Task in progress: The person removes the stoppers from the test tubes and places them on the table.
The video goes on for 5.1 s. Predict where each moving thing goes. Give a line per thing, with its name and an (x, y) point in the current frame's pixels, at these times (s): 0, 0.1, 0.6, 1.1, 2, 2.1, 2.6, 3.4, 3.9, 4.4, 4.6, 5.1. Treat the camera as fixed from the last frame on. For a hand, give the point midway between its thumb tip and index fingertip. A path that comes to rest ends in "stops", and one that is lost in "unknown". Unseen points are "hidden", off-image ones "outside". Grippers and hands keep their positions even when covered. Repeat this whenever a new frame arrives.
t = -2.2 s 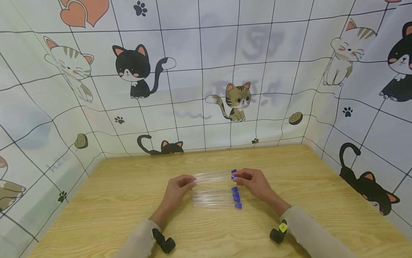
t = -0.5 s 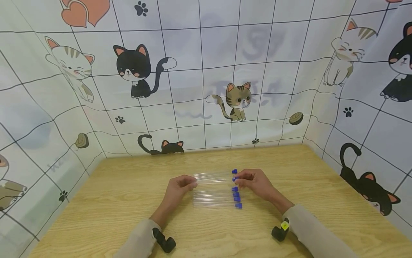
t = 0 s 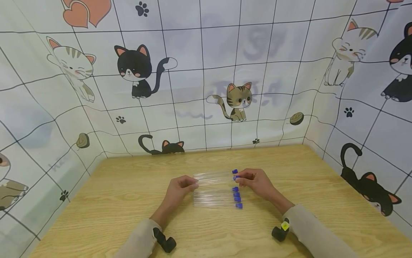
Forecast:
right hand: (239, 180) (239, 180) (239, 178) (242, 178) (242, 181) (242, 181) (241, 181) (241, 179) (243, 177) (242, 183) (242, 184) (241, 188)

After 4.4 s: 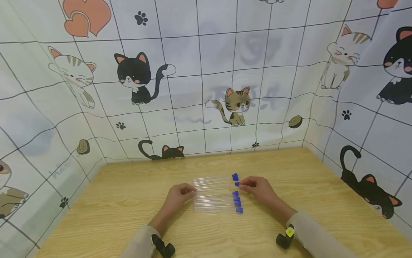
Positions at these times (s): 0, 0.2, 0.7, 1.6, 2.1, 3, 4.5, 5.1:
clear test tube: (214, 196) (214, 196) (214, 196) (214, 194) (215, 191) (215, 186) stops
blue stopper: (236, 193) (236, 193) (236, 193) (236, 193) (235, 189) (236, 184) stops

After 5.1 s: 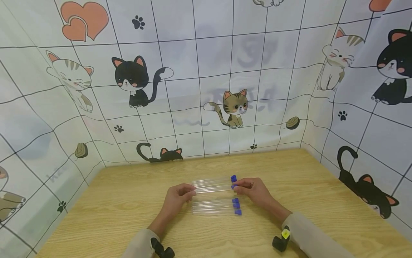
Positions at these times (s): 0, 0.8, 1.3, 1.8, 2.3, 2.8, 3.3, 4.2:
clear test tube: (214, 188) (214, 191) (214, 190) (215, 190) (215, 190) (214, 189) (214, 188) (201, 184)
blue stopper: (234, 187) (234, 189) (234, 188) (235, 187) (234, 187) (234, 186) (234, 186) (246, 178)
left hand: (197, 191) (197, 191) (198, 193) (198, 194) (198, 193) (197, 191) (197, 191) (184, 186)
right hand: (236, 188) (236, 190) (238, 189) (238, 188) (238, 188) (237, 187) (238, 187) (250, 179)

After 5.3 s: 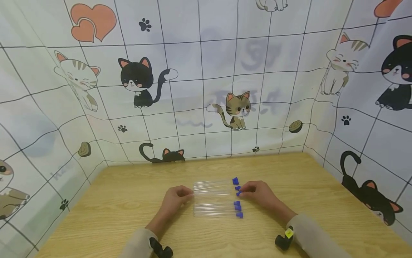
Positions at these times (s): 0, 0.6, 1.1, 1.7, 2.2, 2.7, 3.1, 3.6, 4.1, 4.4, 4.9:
left hand: (195, 194) (198, 197) (197, 197) (196, 196) (196, 196) (196, 197) (197, 201) (198, 204) (198, 204) (198, 203) (198, 198)
right hand: (243, 193) (243, 194) (243, 194) (242, 193) (244, 190) (244, 190) (242, 197) (240, 201) (240, 202) (240, 202) (240, 197)

